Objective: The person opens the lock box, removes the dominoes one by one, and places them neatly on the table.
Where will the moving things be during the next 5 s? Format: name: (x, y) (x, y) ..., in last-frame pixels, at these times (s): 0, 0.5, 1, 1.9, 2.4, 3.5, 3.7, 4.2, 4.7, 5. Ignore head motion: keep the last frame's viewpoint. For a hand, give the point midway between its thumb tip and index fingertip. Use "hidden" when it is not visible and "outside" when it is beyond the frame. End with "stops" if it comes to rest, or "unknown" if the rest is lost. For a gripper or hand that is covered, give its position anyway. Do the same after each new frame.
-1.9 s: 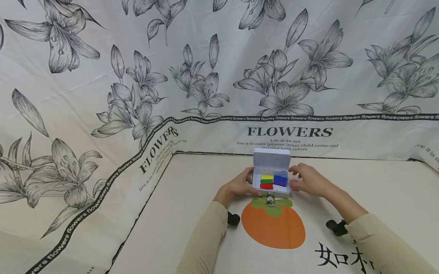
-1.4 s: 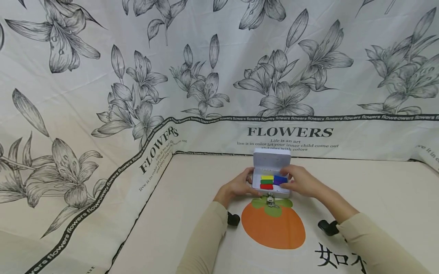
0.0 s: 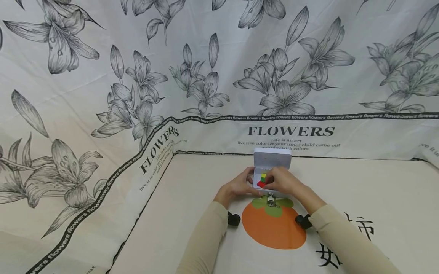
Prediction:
red domino: (261, 184) (259, 184) (258, 184) (259, 181) (261, 177) (278, 178) (281, 178) (288, 179) (299, 179) (304, 181)
right hand: (271, 186) (267, 184) (265, 184) (264, 182) (266, 180) (282, 180) (285, 180) (291, 180) (301, 182) (307, 183)

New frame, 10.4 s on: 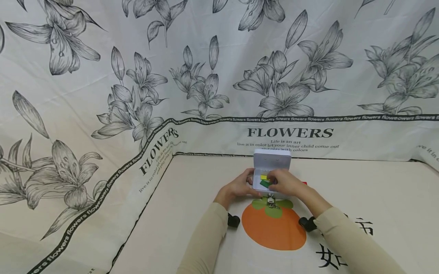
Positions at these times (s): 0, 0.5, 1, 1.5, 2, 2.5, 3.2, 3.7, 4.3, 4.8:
green domino: (265, 183) (263, 185) (261, 185) (259, 184) (257, 184) (257, 183) (259, 182) (263, 179) (271, 177) (278, 178)
right hand: (274, 184) (272, 185) (269, 185) (266, 184) (264, 184) (263, 184) (264, 183) (269, 181) (276, 179) (283, 180)

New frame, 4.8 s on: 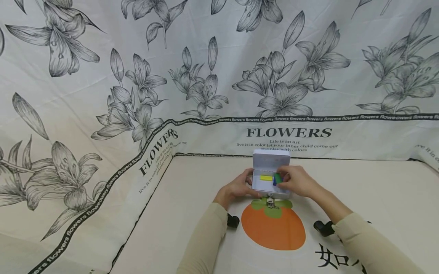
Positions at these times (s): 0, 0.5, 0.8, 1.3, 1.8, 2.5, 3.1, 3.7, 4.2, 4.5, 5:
green domino: (278, 178) (283, 179) (287, 178) (296, 178) (306, 181) (314, 184) stops
right hand: (283, 180) (287, 180) (291, 180) (299, 181) (309, 183) (318, 187) stops

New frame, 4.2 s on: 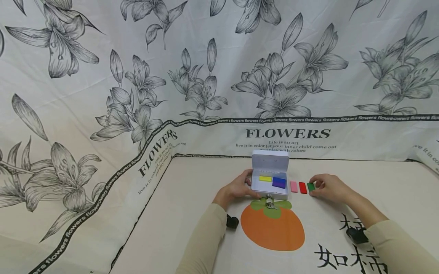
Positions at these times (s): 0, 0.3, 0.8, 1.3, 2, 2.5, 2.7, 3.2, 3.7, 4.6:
right hand: (315, 189) (315, 189) (317, 188) (317, 188) (303, 185) (295, 186) (292, 185) (284, 183) (278, 182) (272, 181)

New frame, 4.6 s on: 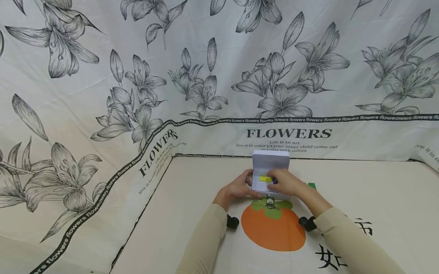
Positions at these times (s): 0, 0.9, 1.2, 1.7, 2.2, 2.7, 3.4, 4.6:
yellow domino: (265, 179) (261, 181) (260, 182) (258, 182) (258, 182) (257, 183) (261, 181) (274, 179)
right hand: (273, 181) (267, 183) (266, 183) (264, 183) (263, 184) (262, 184) (266, 183) (280, 180)

